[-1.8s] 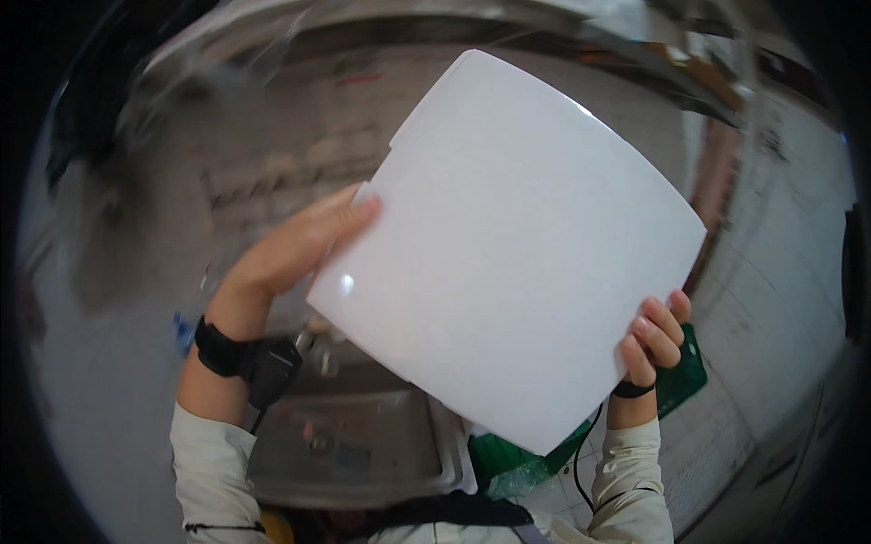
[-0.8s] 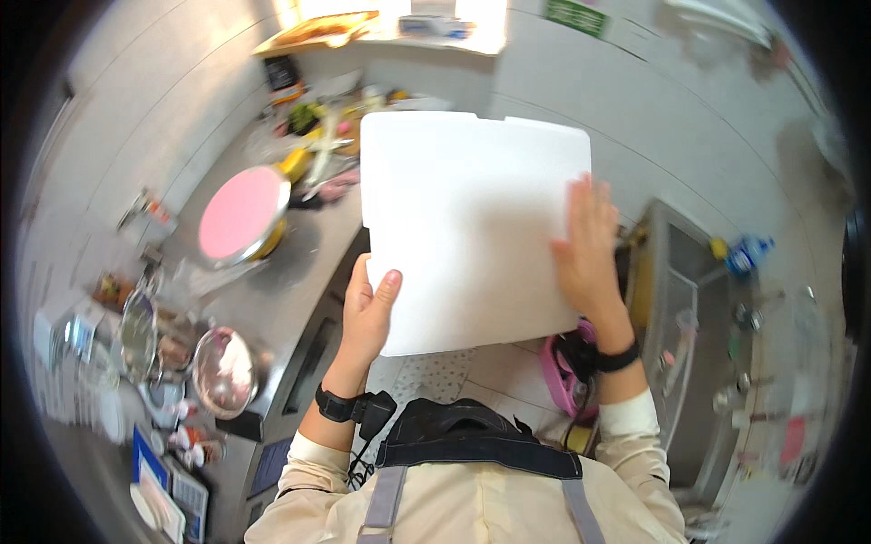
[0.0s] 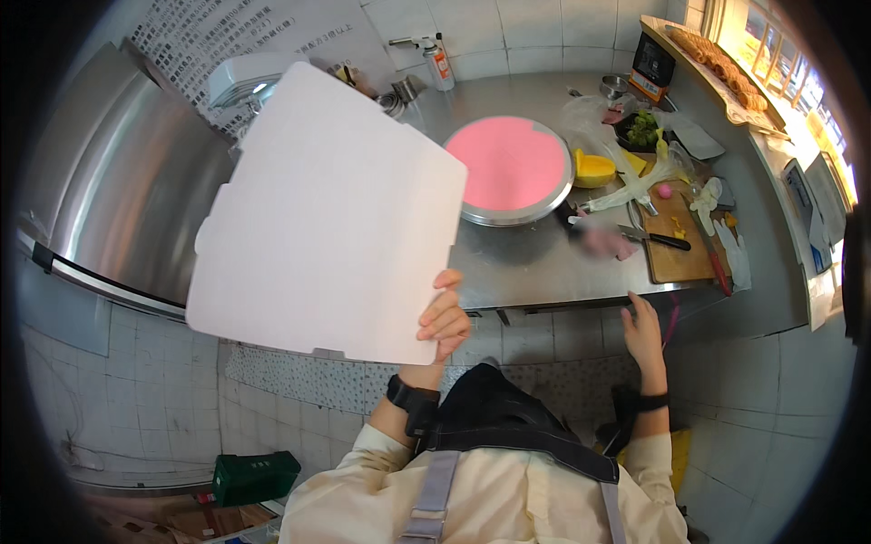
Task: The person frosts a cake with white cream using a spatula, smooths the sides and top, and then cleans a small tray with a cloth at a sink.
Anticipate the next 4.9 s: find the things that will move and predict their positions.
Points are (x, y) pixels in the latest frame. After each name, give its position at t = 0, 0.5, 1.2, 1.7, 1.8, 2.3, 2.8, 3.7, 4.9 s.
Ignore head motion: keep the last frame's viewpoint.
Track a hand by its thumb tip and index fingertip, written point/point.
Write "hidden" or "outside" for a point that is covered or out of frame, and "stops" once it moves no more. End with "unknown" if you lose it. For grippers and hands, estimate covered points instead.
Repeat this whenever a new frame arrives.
white square tray: (331, 224) (486, 168) (506, 189) (499, 182) stops
pink and grey cloth: (604, 241) (604, 241) (604, 241) (604, 241) (604, 241) (623, 213) (625, 179) (604, 142) (584, 153)
left hand: (422, 272)/(435, 287) (408, 219)/(429, 213) (433, 211)/(437, 222) (429, 208)/(433, 220) (431, 211)/(434, 222) (524, 203)/(528, 187) (600, 168)/(596, 163) (553, 105)/(548, 109) (540, 181)/(540, 184)
right hand: (623, 310)/(629, 291) (623, 269)/(637, 252) (649, 251)/(650, 242) (684, 265)/(679, 249) (670, 260)/(666, 245) (639, 199)/(633, 204) (633, 133)/(627, 135) (631, 109)/(623, 115) (581, 165)/(588, 139)

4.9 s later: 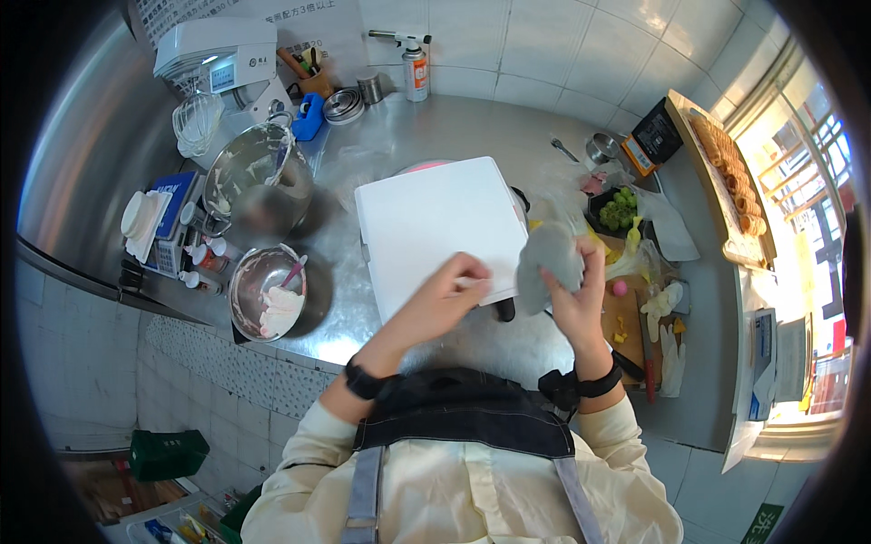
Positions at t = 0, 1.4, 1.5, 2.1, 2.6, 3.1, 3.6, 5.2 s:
pink and grey cloth: (547, 262) (517, 230) (508, 208) (484, 189) (496, 207) (382, 246) (416, 189) (587, 350)
left hand: (483, 280)/(483, 279) (374, 267)/(387, 278) (373, 269)/(385, 278) (371, 267)/(380, 276) (375, 267)/(384, 276) (374, 268)/(381, 273) (370, 259)/(379, 266) (359, 267)/(368, 276)
right hand: (538, 272)/(560, 246) (519, 238)/(513, 228) (512, 209)/(508, 200) (488, 191)/(489, 180) (497, 205)/(495, 197) (392, 270)/(374, 260) (425, 203)/(417, 190) (598, 344)/(593, 333)

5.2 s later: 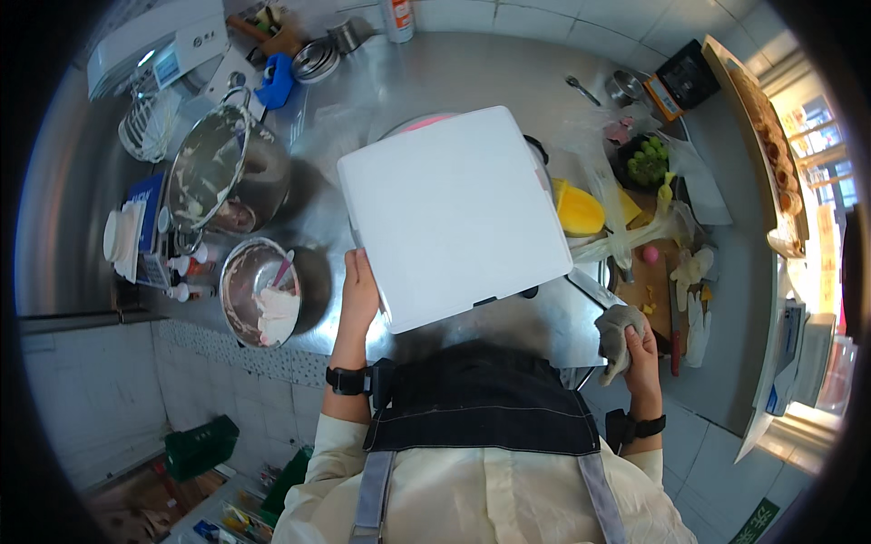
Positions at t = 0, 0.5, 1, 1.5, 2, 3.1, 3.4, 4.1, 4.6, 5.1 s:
white square tray: (453, 215) (506, 238) hidden hidden hidden hidden hidden hidden hidden hidden
pink and grey cloth: (616, 333) (614, 393) outside outside hidden hidden outside stops
left hand: (358, 249)/(369, 253) (429, 307)/(462, 282) outside outside outside outside outside outside stops
right hand: (629, 327)/(624, 312) (617, 412)/(633, 384) outside outside outside outside outside outside outside outside

